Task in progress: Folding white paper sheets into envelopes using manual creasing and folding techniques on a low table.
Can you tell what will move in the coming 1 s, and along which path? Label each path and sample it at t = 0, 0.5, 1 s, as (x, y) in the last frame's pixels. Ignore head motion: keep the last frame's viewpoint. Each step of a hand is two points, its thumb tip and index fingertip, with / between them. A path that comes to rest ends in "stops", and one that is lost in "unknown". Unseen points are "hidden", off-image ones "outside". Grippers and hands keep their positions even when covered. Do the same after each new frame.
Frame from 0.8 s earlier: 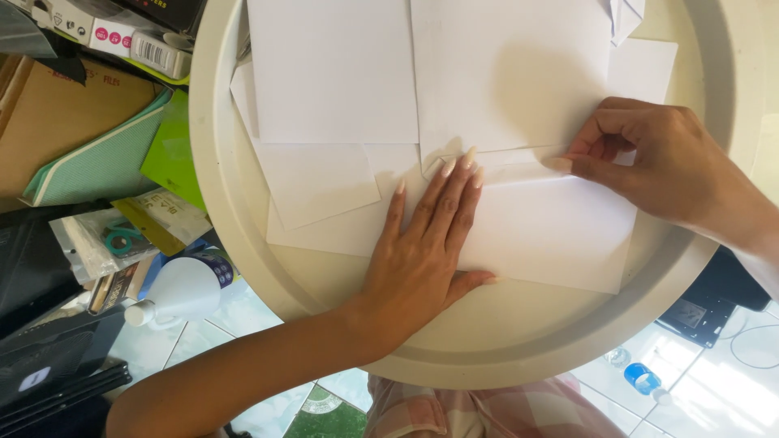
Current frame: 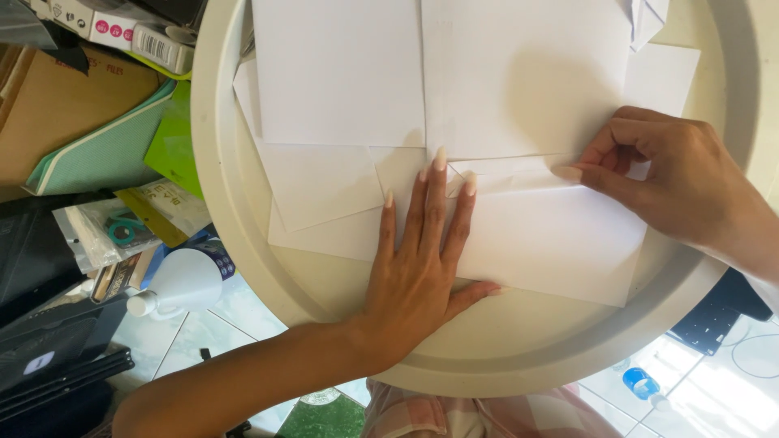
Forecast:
left hand: (508, 286)/(470, 183) (487, 280)/(436, 185) (485, 277)/(442, 194)

